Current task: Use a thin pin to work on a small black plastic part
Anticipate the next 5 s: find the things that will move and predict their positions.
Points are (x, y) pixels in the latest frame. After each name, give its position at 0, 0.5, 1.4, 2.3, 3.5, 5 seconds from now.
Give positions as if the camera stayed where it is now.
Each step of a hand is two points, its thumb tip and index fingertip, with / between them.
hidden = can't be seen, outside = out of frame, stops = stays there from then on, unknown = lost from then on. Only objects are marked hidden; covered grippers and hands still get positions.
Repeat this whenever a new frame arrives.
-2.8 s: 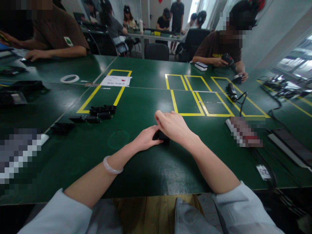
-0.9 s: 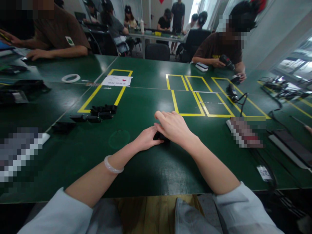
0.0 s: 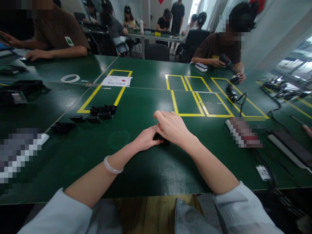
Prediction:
right hand: (158, 122)/(156, 119) (157, 123)/(157, 118) (159, 121)/(157, 119) (161, 119)/(159, 118) (158, 125)/(161, 126) (154, 127)/(159, 127)

